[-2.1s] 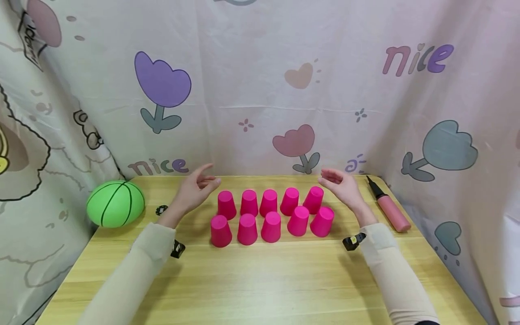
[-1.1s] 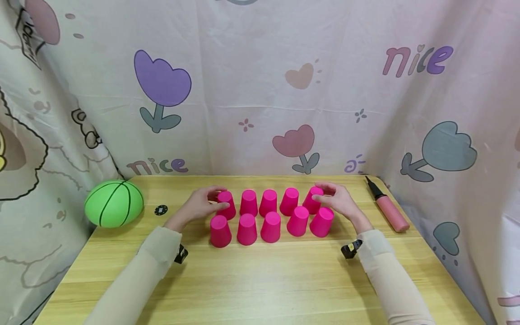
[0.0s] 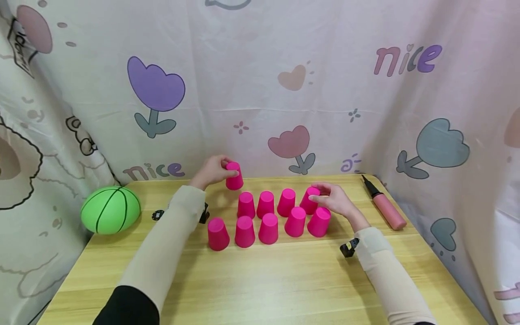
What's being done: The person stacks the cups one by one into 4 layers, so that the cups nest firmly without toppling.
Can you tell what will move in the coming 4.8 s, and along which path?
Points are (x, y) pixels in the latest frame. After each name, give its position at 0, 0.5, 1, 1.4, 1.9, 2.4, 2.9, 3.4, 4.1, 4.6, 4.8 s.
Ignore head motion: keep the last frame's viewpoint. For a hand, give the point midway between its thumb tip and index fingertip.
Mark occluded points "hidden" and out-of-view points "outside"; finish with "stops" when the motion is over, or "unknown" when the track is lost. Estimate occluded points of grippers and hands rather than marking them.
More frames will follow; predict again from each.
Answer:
pink plastic cup: (310, 200) (310, 201) (310, 200) (310, 200) (311, 195) (295, 175) (273, 172) (264, 175) (257, 180) stops
left hand: (228, 169) (234, 170) (235, 173) (233, 171) (225, 166) (220, 186) (213, 214) (211, 228) (211, 232) stops
right hand: (307, 192) (307, 192) (308, 192) (308, 193) (308, 188) (291, 168) (269, 165) (258, 168) (251, 173) stops

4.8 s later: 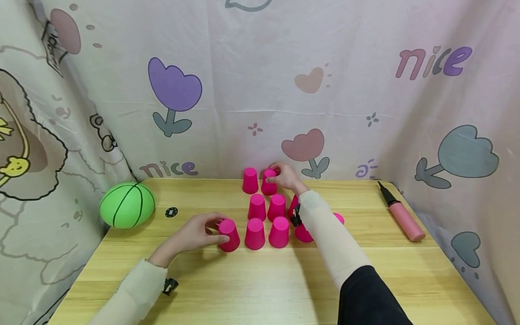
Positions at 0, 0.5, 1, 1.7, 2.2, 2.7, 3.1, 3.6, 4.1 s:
pink plastic cup: (229, 235) (226, 228) (233, 207) (232, 186) (232, 183) stops
pink plastic cup: (339, 218) (339, 218) (339, 218) (339, 218) (331, 228) (332, 228) (333, 226) (334, 215) (325, 197)
left hand: (223, 233) (222, 222) (229, 201) (226, 179) (226, 175) (226, 173) (226, 173) (218, 169) (223, 178)
right hand: (262, 174) (273, 166) (293, 166) (330, 206) (331, 221) (330, 222) (330, 223) (331, 211) (322, 191)

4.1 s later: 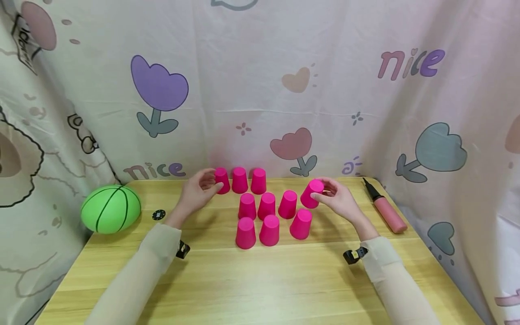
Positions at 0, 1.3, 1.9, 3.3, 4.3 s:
pink plastic cup: (313, 193) (280, 170) (278, 176) stops
pink plastic cup: (245, 233) (245, 233) (246, 233) (247, 233) (232, 209)
left hand: (212, 178) (239, 227) (240, 229) (244, 231) (229, 203)
right hand: (310, 188) (275, 164) (273, 170) (281, 165) (298, 196)

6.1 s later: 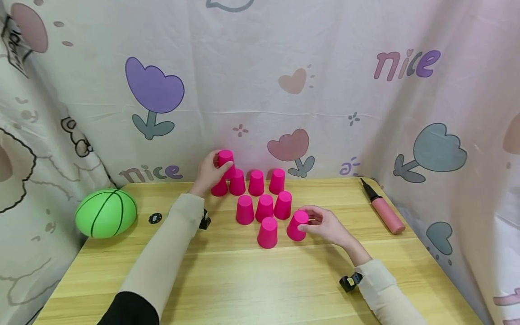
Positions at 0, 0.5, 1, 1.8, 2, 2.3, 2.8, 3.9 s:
pink plastic cup: (297, 226) (298, 226) (301, 210) (286, 179) (280, 172) (275, 168) (271, 166) (268, 164)
left hand: (220, 157) (221, 155) (213, 158) (221, 182) (224, 189) (231, 196) (239, 203) (241, 205)
right hand: (294, 221) (295, 222) (297, 205) (282, 173) (276, 167) (271, 163) (267, 160) (264, 158)

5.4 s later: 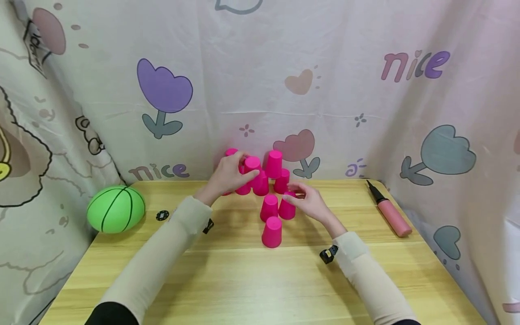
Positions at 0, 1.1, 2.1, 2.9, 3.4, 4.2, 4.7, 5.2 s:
pink plastic cup: (288, 206) (287, 207) (288, 207) (288, 207) (290, 193) (280, 159) (272, 148) (268, 144)
left hand: (249, 167) (248, 154) (247, 155) (242, 152) (234, 165) (253, 214) (263, 228) (269, 233)
right hand: (281, 191) (282, 199) (281, 199) (283, 202) (284, 188) (275, 152) (265, 141) (262, 136)

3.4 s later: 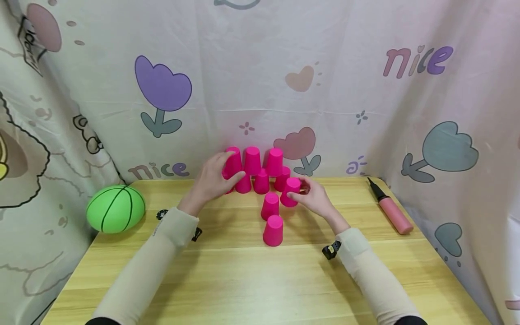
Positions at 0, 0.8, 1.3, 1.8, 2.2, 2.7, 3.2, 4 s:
pink plastic cup: (291, 191) (281, 157) (273, 147) (268, 142) stops
pink plastic cup: (273, 230) (273, 230) (273, 230) (274, 232) (274, 232) (274, 232) (270, 229) (246, 197)
left hand: (235, 164) (254, 213) (264, 227) (271, 232) (273, 233) (273, 232) (270, 227) (245, 193)
right hand: (285, 187) (276, 150) (266, 139) (263, 134) (262, 133) (260, 132) (262, 132) (280, 140)

